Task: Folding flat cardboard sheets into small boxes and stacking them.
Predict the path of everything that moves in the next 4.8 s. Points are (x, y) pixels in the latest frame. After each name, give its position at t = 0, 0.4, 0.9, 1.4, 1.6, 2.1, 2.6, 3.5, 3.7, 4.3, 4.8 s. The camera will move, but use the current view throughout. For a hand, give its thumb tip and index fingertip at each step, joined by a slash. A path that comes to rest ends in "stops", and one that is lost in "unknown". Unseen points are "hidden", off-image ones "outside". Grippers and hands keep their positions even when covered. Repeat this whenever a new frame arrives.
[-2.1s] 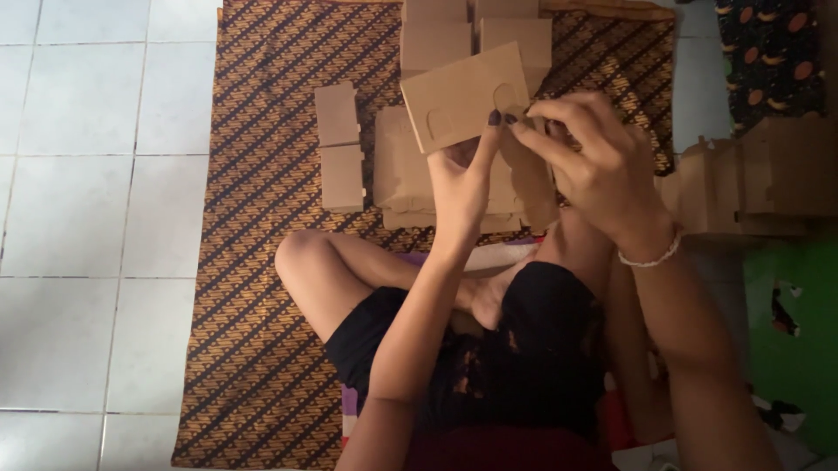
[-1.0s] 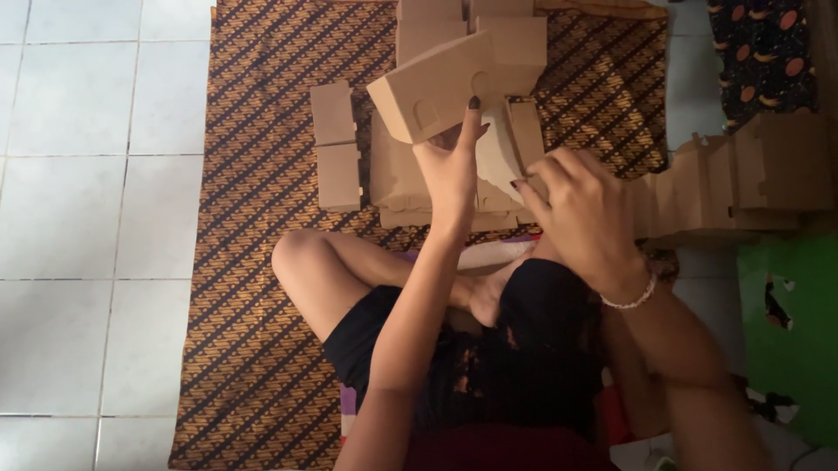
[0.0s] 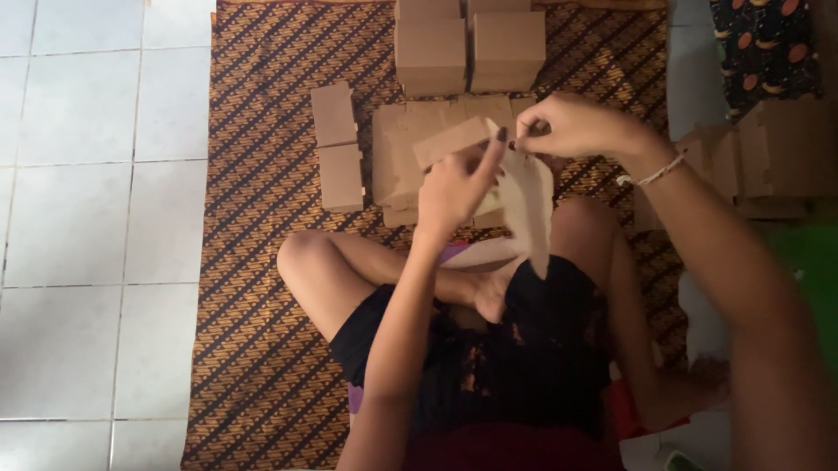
brown cardboard box with scalloped lid: (495, 170) (489, 147) (493, 140) (473, 153) (462, 180) (458, 176) (454, 171) (453, 160) (453, 157) (461, 153) (446, 143)
left hand: (504, 142)/(495, 174) (533, 178)/(521, 185) (521, 179)/(526, 183) (538, 167)/(544, 170) (522, 158)/(537, 160) (514, 145)/(524, 153) (511, 143)/(522, 151) (509, 145)/(524, 151) (508, 144)/(523, 146) (520, 144)/(522, 146) (502, 135)/(506, 147)
right hand: (520, 141)/(529, 152) (514, 141)/(530, 152) (534, 128)/(532, 130) (538, 112)/(542, 109) (533, 122)/(535, 122) (531, 130)/(537, 130) (531, 128)/(537, 127) (527, 133)/(532, 131) (527, 135)/(534, 133) (535, 124)/(538, 125) (528, 134)/(526, 133)

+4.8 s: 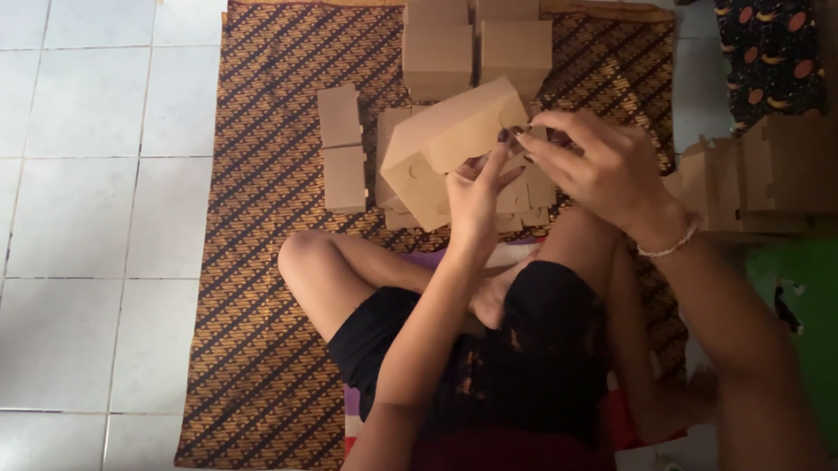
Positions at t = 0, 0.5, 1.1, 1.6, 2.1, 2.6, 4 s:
brown cardboard box with scalloped lid: (452, 147) (464, 152) (492, 141) (485, 153) (508, 147) (513, 148) (477, 140)
left hand: (508, 140)/(512, 152) (497, 143)/(505, 146) (428, 145)/(435, 141) (377, 138)/(396, 124) (510, 133)/(525, 134) (515, 136)/(506, 154) (507, 145)/(507, 129)
right hand: (534, 140)/(532, 138) (548, 149)/(528, 147) (572, 141)/(598, 88) (573, 118)/(584, 98) (566, 102)/(566, 104) (569, 109)/(566, 114) (537, 120)/(542, 126)

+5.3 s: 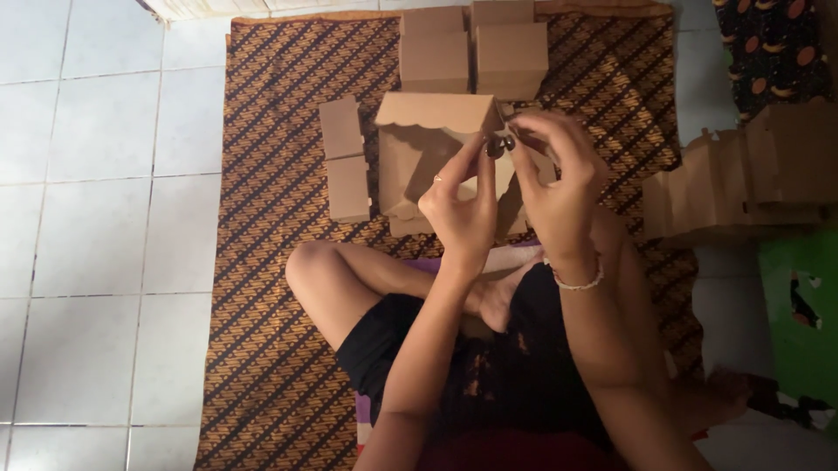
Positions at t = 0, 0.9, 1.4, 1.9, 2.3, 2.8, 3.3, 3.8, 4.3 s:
brown cardboard box with scalloped lid: (456, 144) (451, 142) (460, 138) (511, 137) (525, 110) (526, 117) (524, 120) (500, 121) (492, 133)
left hand: (485, 151)/(480, 132) (481, 150)/(469, 122) (469, 148)/(463, 132) (419, 159)/(404, 130) (436, 187)/(472, 162) (441, 180)/(470, 162) (435, 177)/(461, 156) (426, 154)/(457, 155) (444, 152)/(465, 153)
right hand: (514, 130)/(513, 119) (487, 150)/(477, 135) (496, 160)/(489, 145) (554, 128)/(619, 54) (596, 108)/(685, 60) (604, 121)/(670, 62) (613, 154)/(680, 89) (560, 186)/(602, 135) (548, 200)/(572, 149)

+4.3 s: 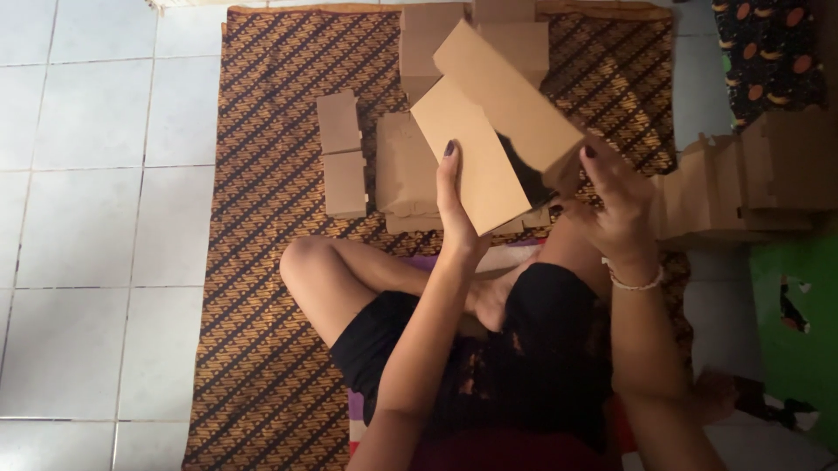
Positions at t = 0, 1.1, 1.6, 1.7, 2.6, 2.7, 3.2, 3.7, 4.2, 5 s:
brown cardboard box with scalloped lid: (498, 128) (493, 138) (488, 141) (488, 144) (489, 150) (495, 149) (495, 150) (493, 152) (482, 157) (487, 164)
left hand: (449, 146)/(468, 148) (444, 141)/(473, 150) (439, 145)/(472, 152) (442, 146)/(472, 156) (442, 151)/(473, 157) (447, 150)/(476, 157) (448, 157)/(474, 159) (448, 160)/(478, 159) (434, 183)/(442, 164) (456, 177)/(476, 156)
right hand: (551, 198)/(579, 146) (540, 191)/(575, 133) (541, 202)/(570, 140) (537, 198)/(565, 142) (511, 220)/(569, 149) (529, 218)/(589, 159) (531, 220)/(568, 180) (541, 206)/(557, 183) (555, 306)/(548, 191) (526, 158)/(490, 106)

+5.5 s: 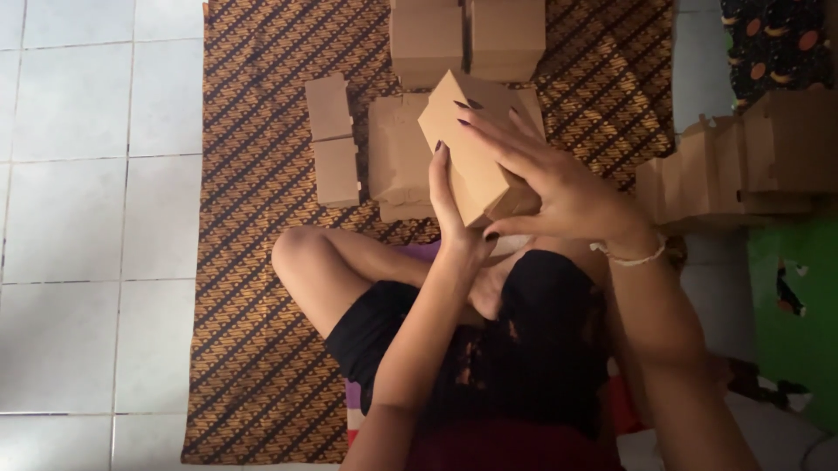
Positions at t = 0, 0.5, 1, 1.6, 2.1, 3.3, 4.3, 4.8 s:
brown cardboard box with scalloped lid: (478, 147) (482, 146) (493, 162) (458, 195) (444, 169) (490, 163) outside outside
left hand: (440, 155)/(470, 141) (444, 160)/(472, 142) (456, 171)/(488, 156) (418, 209)/(449, 189) (412, 217)/(425, 210) (464, 197)/(414, 138) (490, 281)/(489, 265) (492, 277)/(492, 274)
right hand: (487, 235)/(466, 128) (503, 267)/(480, 130) (509, 259)/(482, 137) (473, 258)/(445, 198) (494, 233)/(513, 136) (541, 190)/(545, 173) outside outside

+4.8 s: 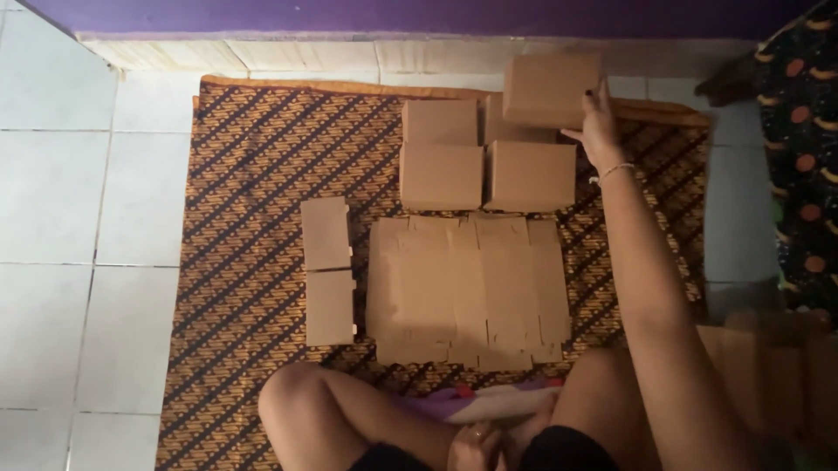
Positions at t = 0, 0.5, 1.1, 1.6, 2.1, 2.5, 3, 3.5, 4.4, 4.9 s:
brown cardboard box with scalloped lid: (553, 89) (529, 102) (519, 119) stops
flat die-cut cardboard sheet: (467, 285) (467, 285) (467, 285) (467, 285) (454, 281) (463, 312) outside outside outside outside
left hand: (505, 448)/(505, 445) (501, 448)/(501, 438) (501, 451)/(503, 435) (501, 431)/(499, 409) (492, 427)/(488, 398) (480, 423)/(483, 404) (533, 428)/(480, 358) (516, 378)/(501, 340) outside outside
right hand: (586, 93)/(603, 73) (560, 108)/(577, 83) (594, 149)/(609, 130) (527, 294)/(564, 275) (519, 293)/(554, 278) (531, 289)/(538, 289) (502, 438)/(519, 433) outside (614, 455)/(625, 456) outside

